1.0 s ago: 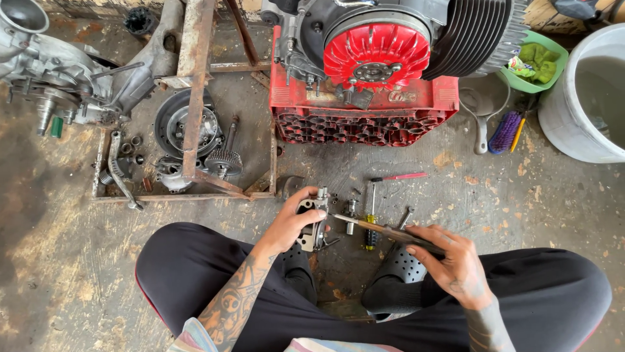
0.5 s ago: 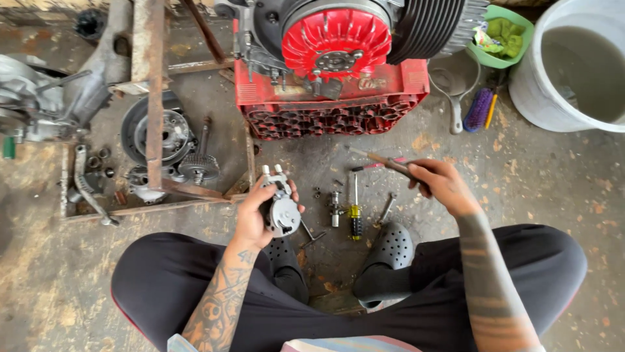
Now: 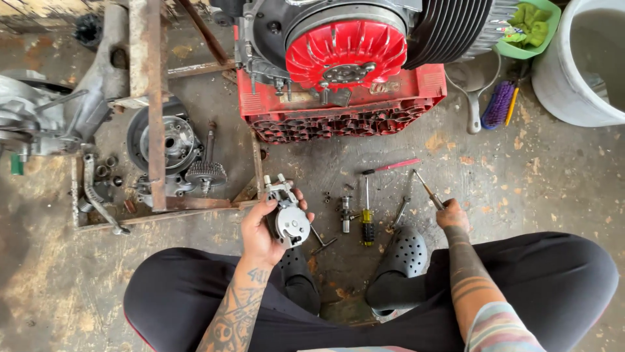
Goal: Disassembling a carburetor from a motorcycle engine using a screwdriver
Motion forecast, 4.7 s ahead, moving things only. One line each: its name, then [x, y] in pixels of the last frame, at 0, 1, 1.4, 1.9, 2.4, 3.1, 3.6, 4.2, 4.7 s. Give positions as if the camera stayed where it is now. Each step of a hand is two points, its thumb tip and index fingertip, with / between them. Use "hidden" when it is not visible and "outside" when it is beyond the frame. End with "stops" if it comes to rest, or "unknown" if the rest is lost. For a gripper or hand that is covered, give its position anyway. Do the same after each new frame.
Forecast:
silver metal housing with round disc: [288, 215] [280, 199] [285, 197] [276, 198] [284, 199] [317, 145] [309, 116] [341, 159] [357, 165]
long-nose pliers: [434, 197] [399, 173] [399, 173] [399, 173] [399, 173] hidden hidden hidden hidden
small black coil spring: [349, 186] hidden hidden hidden [409, 71] [409, 100] [333, 37] [374, 117] [393, 134]
left hand: [272, 202]/[289, 182] [268, 191]/[288, 164] [271, 190]/[290, 162] [253, 186]/[275, 150] [243, 186]/[268, 111] [312, 142]/[320, 48] [308, 98]/[319, 43] [344, 145]/[356, 68] [367, 155]/[375, 83]
right hand: [437, 210]/[444, 206] [348, 189]/[345, 176] [348, 192]/[347, 182] [347, 161]/[340, 154] [410, 63]/[405, 31] [399, 102]/[421, 82] [360, 68]/[375, 53] [390, 128]/[412, 106] [406, 144]/[425, 120]

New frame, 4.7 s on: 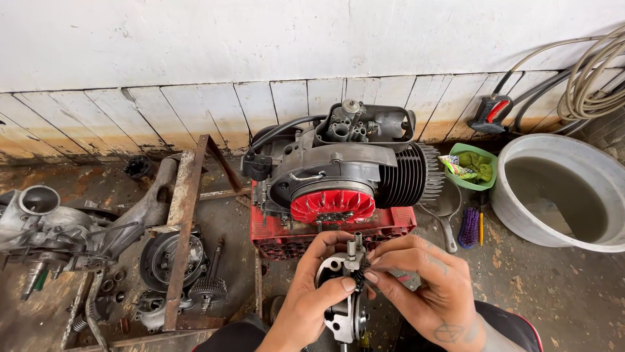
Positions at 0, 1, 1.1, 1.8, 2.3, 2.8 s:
silver metal housing with round disc: [344, 291] [352, 300] [356, 299] [350, 288] stops
left hand: [348, 285]/[353, 238] [354, 284]/[358, 250] [356, 280]/[358, 251] [337, 261]/[357, 239] [337, 263]/[356, 239] [340, 272]/[354, 238]
right hand: [370, 280]/[376, 268] [373, 278]/[373, 267] [374, 278]/[374, 266] [377, 268]/[358, 252] [374, 267]/[364, 252] [375, 271]/[366, 254]

